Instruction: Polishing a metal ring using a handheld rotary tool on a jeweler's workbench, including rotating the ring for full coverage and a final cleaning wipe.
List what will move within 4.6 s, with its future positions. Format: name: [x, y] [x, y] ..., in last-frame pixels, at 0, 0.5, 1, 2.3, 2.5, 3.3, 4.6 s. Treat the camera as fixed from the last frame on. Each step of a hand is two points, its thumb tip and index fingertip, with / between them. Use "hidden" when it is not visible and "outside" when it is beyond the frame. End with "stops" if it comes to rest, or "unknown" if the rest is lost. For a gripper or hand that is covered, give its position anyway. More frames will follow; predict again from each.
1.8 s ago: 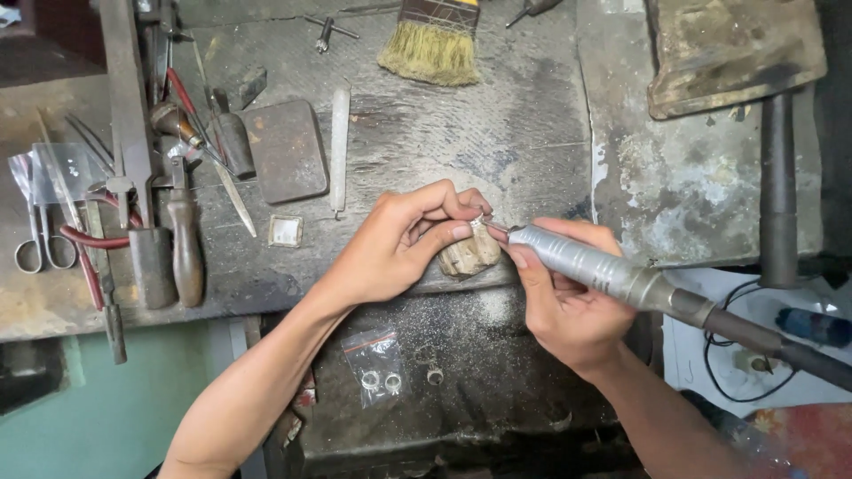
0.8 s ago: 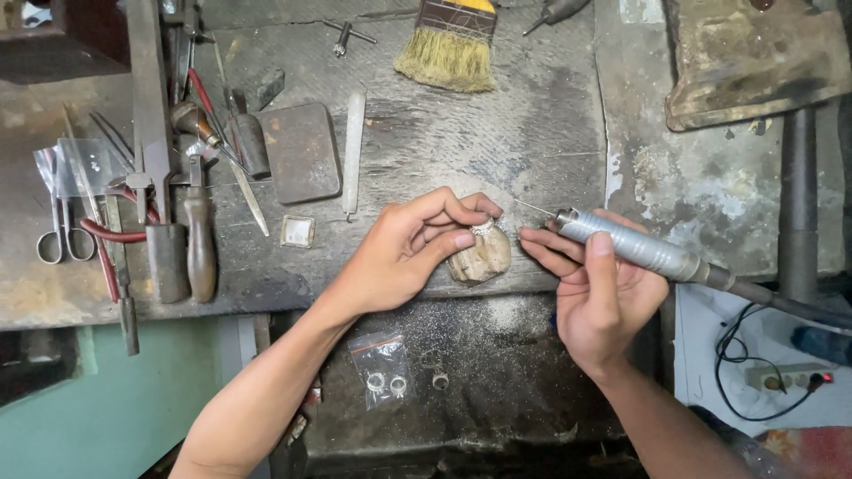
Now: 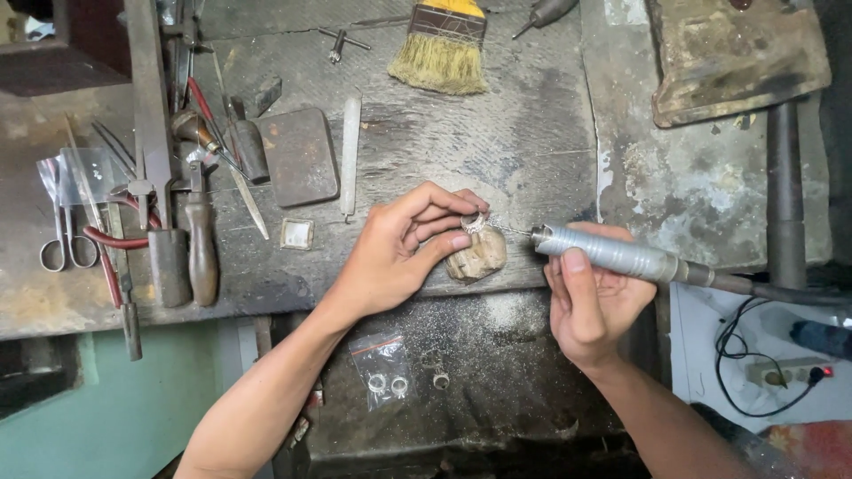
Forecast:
silver rotary tool handpiece: [607, 254] [611, 250] [608, 261] [613, 257] [649, 263] [602, 265] [594, 255]
left hand: [469, 241]/[474, 213] [469, 239]/[482, 215] [470, 238]/[479, 228] [471, 238]/[468, 238] [469, 239]/[474, 232] [470, 237]/[473, 230] [468, 233]/[462, 240]
right hand: [570, 246]/[572, 219] [562, 242]/[572, 223] [556, 251]/[583, 236] [555, 245]/[583, 232] [594, 251]/[626, 232] [561, 256]/[585, 237] [536, 244]/[556, 224]

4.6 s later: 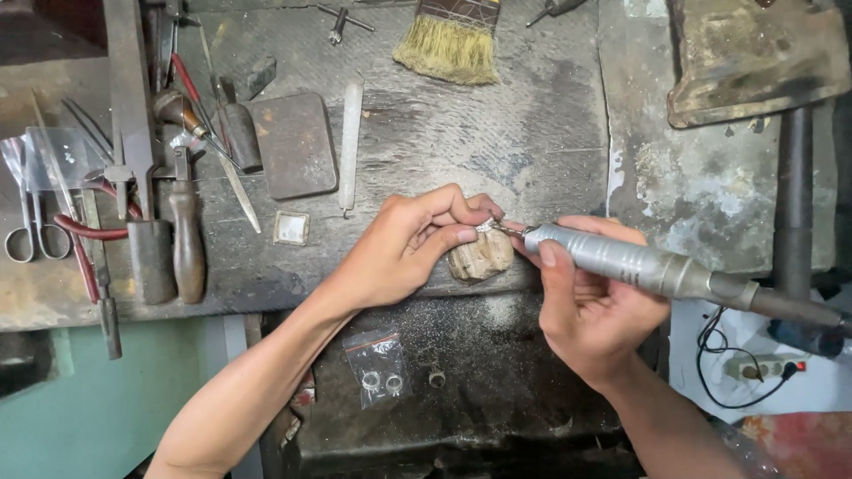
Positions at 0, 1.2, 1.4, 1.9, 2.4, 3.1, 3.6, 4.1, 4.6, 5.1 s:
silver rotary tool handpiece: [606, 258] [597, 259] [598, 263] [597, 265] [598, 262] [647, 255] [637, 254] [634, 253] [633, 251] [635, 260]
silver ring: [485, 225] [484, 227] [483, 226] [483, 227] [482, 225] [484, 224] [481, 223] [482, 221] [438, 215] [426, 208]
left hand: [473, 230]/[466, 237] [473, 232]/[463, 236] [473, 232]/[466, 236] [472, 233]/[462, 237] [471, 231]/[461, 238] [469, 229]/[470, 233] [467, 235]/[469, 231] [469, 238]/[471, 231] [442, 226]/[452, 210] [416, 359]/[453, 337]
right hand: [545, 244]/[566, 224] [532, 249]/[556, 229] [529, 252]/[554, 227] [523, 254]/[554, 227] [522, 253]/[550, 229] [601, 245]/[624, 224] [591, 250]/[594, 227] [591, 249]/[591, 226] [591, 246]/[592, 227] [589, 256]/[588, 233]

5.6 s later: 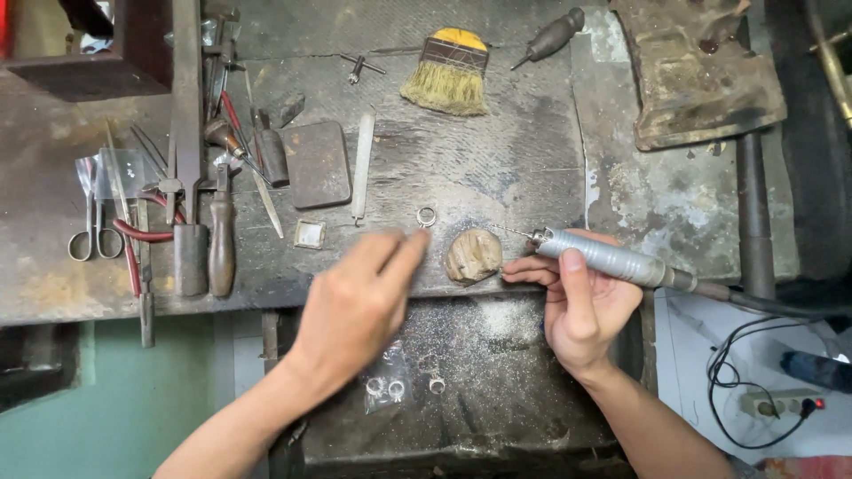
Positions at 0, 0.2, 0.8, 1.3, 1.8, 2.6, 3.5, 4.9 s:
silver rotary tool handpiece: [600, 257] [594, 259] [584, 270] [567, 276] [594, 258] [600, 249] [582, 268] [594, 266]
silver ring: [426, 216] [426, 216] [426, 216] [426, 216] [426, 216] [479, 227] stops
white wax candle stick: [362, 165] [366, 142] [437, 228] [456, 246] [366, 149] stops
left hand: [411, 257]/[418, 239] [377, 179]/[358, 136] [441, 221]/[450, 195] [457, 241]/[467, 214] [407, 200]/[415, 156] [472, 232]/[476, 231] [475, 236]/[469, 236] [473, 231]/[465, 235]
right hand: [564, 254]/[563, 236] [560, 259]/[553, 239] [546, 273]/[540, 250] [527, 284]/[522, 261] [551, 260]/[567, 234] [573, 246]/[592, 234] [540, 258]/[576, 244] [554, 257]/[587, 245]

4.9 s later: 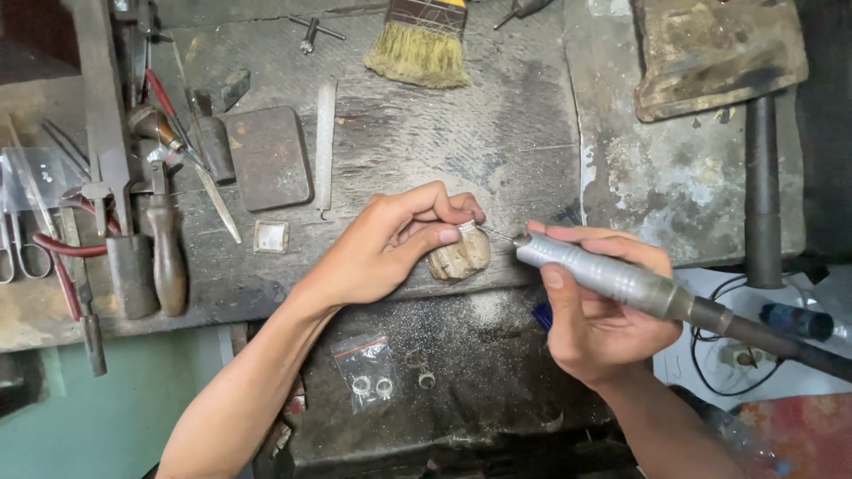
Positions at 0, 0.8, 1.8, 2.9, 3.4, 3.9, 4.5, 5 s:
silver rotary tool handpiece: [599, 274] [607, 273] [579, 268] [581, 259] [583, 255] [590, 263] [588, 262] [575, 266]
right hand: [552, 263]/[590, 248] [573, 267]/[622, 257] [523, 256]/[561, 239] [521, 251]/[556, 232] [523, 247]/[558, 223] [541, 253]/[575, 230] [538, 256]/[572, 233] [516, 256]/[550, 235]

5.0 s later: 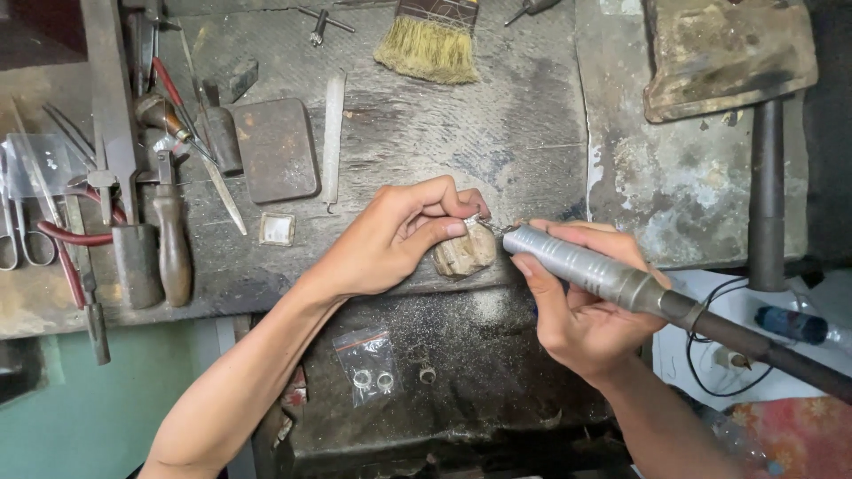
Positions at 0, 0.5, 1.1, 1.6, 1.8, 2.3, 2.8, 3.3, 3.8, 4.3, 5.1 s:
silver rotary tool handpiece: [580, 266] [579, 265] [604, 267] [625, 254] [606, 260] [590, 252] [589, 256] [600, 269] [633, 236] [620, 233] [616, 232]
silver ring: [471, 220] [473, 222] [472, 219] [472, 220] [472, 221] [473, 223] [475, 223] [476, 221] [471, 216] [445, 192] [440, 194]
left hand: [464, 226]/[453, 229] [466, 229]/[456, 232] [461, 225]/[454, 229] [464, 227]/[457, 227] [463, 228]/[456, 228] [467, 229]/[458, 231] [467, 229]/[459, 231] [466, 227]/[455, 232] [461, 225]/[458, 221] [431, 195]/[439, 184] [428, 189]/[420, 204]
right hand: [521, 255]/[556, 235] [513, 251]/[550, 232] [549, 255]/[587, 233] [587, 254]/[635, 237] [562, 253]/[615, 240] [534, 243]/[573, 221] [526, 248]/[566, 224] [543, 255]/[583, 238] [595, 226]/[634, 209] [584, 224]/[621, 208] [577, 225]/[617, 206]

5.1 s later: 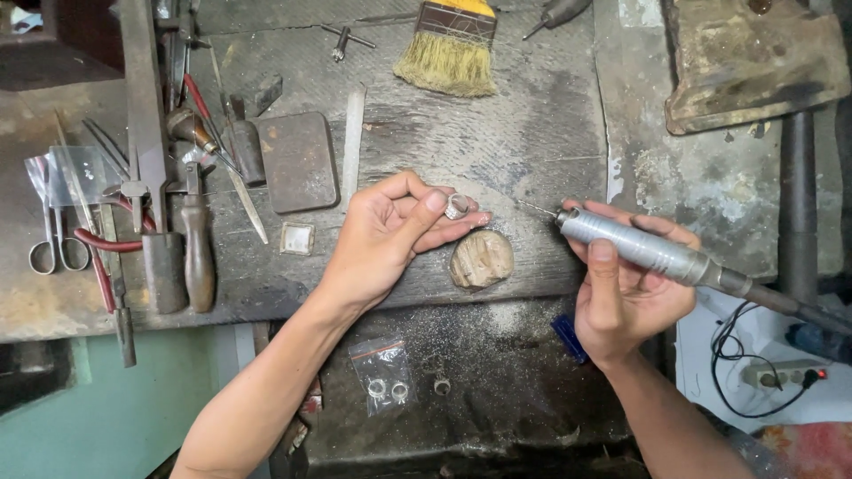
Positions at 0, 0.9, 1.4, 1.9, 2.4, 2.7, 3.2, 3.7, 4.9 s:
silver rotary tool handpiece: [635, 246] [631, 240] [630, 238] [639, 236] [630, 253] [614, 272] [609, 275] [610, 273] [607, 268]
silver ring: [457, 206] [472, 217] [476, 221] [484, 223] [484, 230] [485, 232] stops
left hand: [445, 201]/[437, 216] [468, 236]/[468, 205] [471, 245]/[471, 207] [480, 249]/[487, 208] [475, 245]/[484, 233] [472, 242]/[479, 235] [472, 239]/[468, 241] stops
right hand: [595, 239]/[636, 219] [594, 236]/[635, 217] [593, 235]/[645, 210] [603, 234]/[659, 216] [596, 251]/[615, 226] [579, 264]/[613, 244] [569, 267]/[607, 247] [563, 264]/[603, 246] [544, 257]/[566, 235]

